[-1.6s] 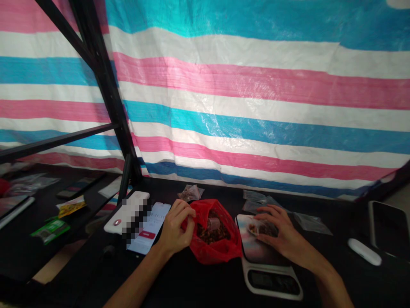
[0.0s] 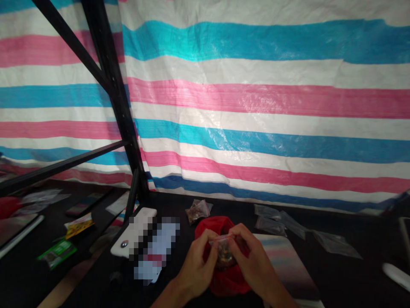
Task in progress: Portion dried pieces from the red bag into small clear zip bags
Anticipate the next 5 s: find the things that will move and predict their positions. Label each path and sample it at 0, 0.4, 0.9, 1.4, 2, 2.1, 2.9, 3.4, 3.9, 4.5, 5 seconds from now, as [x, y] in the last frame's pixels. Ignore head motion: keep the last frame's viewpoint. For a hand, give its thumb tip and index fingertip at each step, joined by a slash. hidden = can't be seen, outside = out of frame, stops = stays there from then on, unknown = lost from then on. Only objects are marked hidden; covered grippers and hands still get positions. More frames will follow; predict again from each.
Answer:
red plastic bag of dried pieces: [223, 264] [223, 264] [223, 264] [223, 264] [223, 264] [227, 262] [228, 267] [226, 273] [226, 273] [225, 265] [219, 266]
small clear zip bag: [223, 252] [223, 252] [221, 253] [223, 255] [229, 237] [231, 210] stops
small clear zip bag: [270, 225] [270, 225] [270, 225] [270, 225] [270, 225] [270, 225] [265, 222] [219, 249] [213, 242] [204, 235] [202, 235]
small clear plastic scoop cup: [226, 248] [226, 248] [226, 248] [226, 248] [226, 248] [226, 248] [226, 248] hidden hidden [233, 240] [224, 252]
left hand: [219, 242]/[220, 250] [218, 241]/[221, 249] [216, 239]/[220, 248] [217, 242]/[219, 250] [215, 237]/[219, 227] [215, 238]/[217, 219] [211, 234]/[215, 230] [212, 229]/[219, 228] [220, 250]/[218, 230] [209, 235]/[212, 227] [207, 235]/[207, 223]
right hand: [228, 234]/[229, 244] [224, 239]/[227, 249] [222, 241]/[223, 249] [223, 242]/[224, 251] [232, 222]/[231, 224] [239, 201]/[241, 203] [266, 222]/[262, 219] [223, 244]/[221, 243] [229, 252]/[224, 243] [242, 248]/[228, 235] [226, 259]/[217, 250]

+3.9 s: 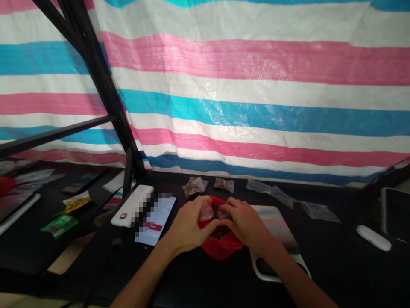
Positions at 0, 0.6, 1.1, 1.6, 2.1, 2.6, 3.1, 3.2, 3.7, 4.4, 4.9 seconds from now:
red plastic bag of dried pieces: [220, 234] [218, 230] [212, 231] [214, 230] [212, 233] [218, 237] [218, 237] [218, 237] [218, 237] [218, 237] [217, 219]
small clear zip bag: [206, 211] [198, 206] [196, 207] [196, 202] [188, 199] [206, 213] [206, 215] [206, 213] [205, 209] [204, 215] [214, 230]
small clear plastic scoop cup: hidden [226, 211] [217, 220] [216, 223] [215, 222] [216, 207] [212, 211] [211, 209] [219, 203] [224, 196] [224, 216]
left hand: [213, 218]/[212, 202] [203, 207]/[206, 200] [201, 207]/[201, 197] [206, 204]/[204, 196] [197, 196]/[191, 187] [209, 218]/[212, 193] [215, 219]/[214, 210] [215, 219]/[214, 209] [212, 211]/[212, 205] [213, 216]/[211, 213] [219, 259]/[218, 227]
right hand: [222, 220]/[218, 213] [234, 217]/[222, 207] [219, 226]/[211, 219] [221, 228]/[208, 219] [216, 228]/[208, 217] [219, 213]/[211, 200] [222, 213]/[208, 210] [222, 214]/[209, 212] [226, 207]/[216, 199] [232, 200]/[222, 191] [236, 223]/[218, 215]

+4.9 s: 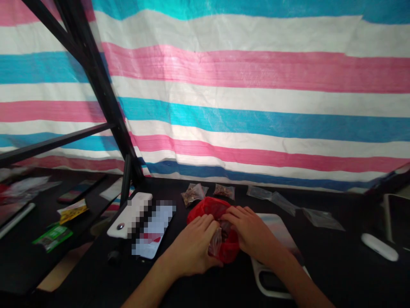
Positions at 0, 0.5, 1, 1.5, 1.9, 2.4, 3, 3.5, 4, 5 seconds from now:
small clear zip bag: [215, 240] [213, 245] [209, 236] [208, 222] [208, 226] [199, 219] [193, 212] [193, 210] [192, 211] [191, 212]
small clear plastic scoop cup: [225, 225] [225, 236] [221, 227] [218, 212] [214, 221] [222, 225] [226, 212] [222, 216] [223, 220] [218, 211]
left hand: [221, 272]/[219, 237] [218, 256]/[215, 239] [215, 247]/[214, 234] [216, 226]/[217, 221] [218, 231]/[221, 217] [206, 216]/[203, 213] [200, 215]/[199, 212] [203, 212]/[200, 202] [203, 213]/[199, 201] [201, 209]/[198, 201]
right hand: [238, 233]/[219, 223] [236, 238]/[222, 234] [228, 232]/[216, 228] [226, 219]/[216, 208] [222, 225]/[208, 213] [231, 226]/[217, 218] [234, 214]/[221, 206] [231, 220]/[217, 210] [227, 224]/[218, 217] [224, 216]/[218, 207]

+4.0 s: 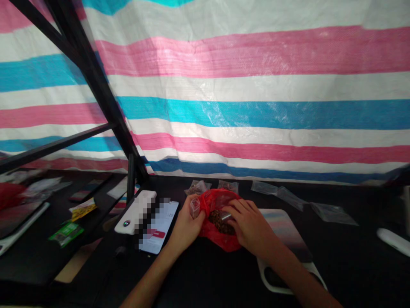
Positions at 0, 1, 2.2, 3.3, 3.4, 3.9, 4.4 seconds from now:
red plastic bag of dried pieces: [221, 221] [224, 222] [222, 224] [222, 223] [222, 225] [224, 229] [224, 229]
small clear zip bag: [195, 207] [193, 208] [192, 207] [200, 216] [200, 217] [205, 218] [207, 221]
small clear plastic scoop cup: [225, 216] [221, 207] [231, 213] [221, 222] [221, 223] [216, 210] [214, 213]
left hand: [205, 209]/[201, 197] [203, 205]/[200, 197] [203, 202]/[193, 194] [208, 223]/[204, 213] [208, 224]/[204, 214] [214, 217]/[212, 205] [219, 220]/[214, 204]
right hand: [230, 219]/[221, 212] [226, 211]/[220, 202] [237, 215]/[227, 209] [230, 228]/[219, 220] [227, 227]/[218, 220] [225, 216]/[215, 207] [223, 217]/[212, 205]

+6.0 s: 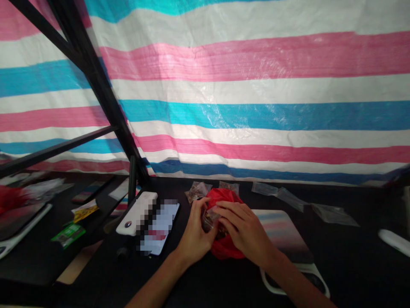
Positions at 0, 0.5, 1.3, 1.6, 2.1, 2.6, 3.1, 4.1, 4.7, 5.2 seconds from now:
small clear zip bag: [207, 220] [201, 214] [211, 218] [214, 214] [228, 209] [230, 220] [231, 217] [231, 216] [220, 217] [263, 211]
small clear plastic scoop cup: [213, 214] [221, 209] hidden hidden hidden hidden hidden hidden hidden [223, 214]
left hand: [215, 218]/[211, 198] [210, 212]/[205, 196] [218, 223]/[208, 200] [216, 222]/[212, 203] [202, 209]/[196, 193] [202, 216]/[202, 195] [205, 212]/[204, 196] [216, 222]/[220, 213] [208, 210]/[215, 204] [209, 213]/[217, 212]
right hand: [224, 216]/[211, 210] [231, 210]/[220, 204] [226, 212]/[222, 214] [222, 213]/[222, 199] [231, 210]/[224, 191] [229, 222]/[217, 205] [227, 216]/[216, 203] [226, 213]/[220, 201] [226, 207]/[219, 200] [254, 192]/[251, 195]

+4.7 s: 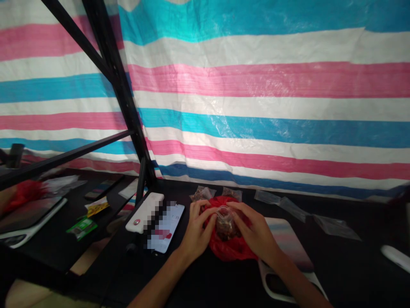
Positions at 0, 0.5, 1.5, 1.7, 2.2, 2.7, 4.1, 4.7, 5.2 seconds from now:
red plastic bag of dried pieces: [229, 233] [231, 230] [226, 237] [225, 241] [227, 235] [230, 237] [219, 238] [224, 237] [228, 237]
small clear zip bag: [224, 223] [266, 220] [293, 245] [293, 245] [286, 243] [279, 241] [238, 229] [271, 218] [282, 241]
left hand: [213, 215]/[220, 211] [215, 218]/[222, 218] [210, 221]/[216, 205] [202, 225]/[215, 215] [203, 229]/[217, 216] [212, 234]/[224, 232] [198, 218]/[205, 212] [198, 216]/[205, 211] [211, 227]/[221, 223]
right hand: [231, 213]/[224, 207] [257, 201]/[255, 203] [240, 255]/[232, 247] [238, 251]/[236, 248] [246, 231]/[244, 232] [278, 236]/[270, 221] [239, 235]/[226, 215] [260, 219]/[256, 210] [286, 214]/[282, 208]

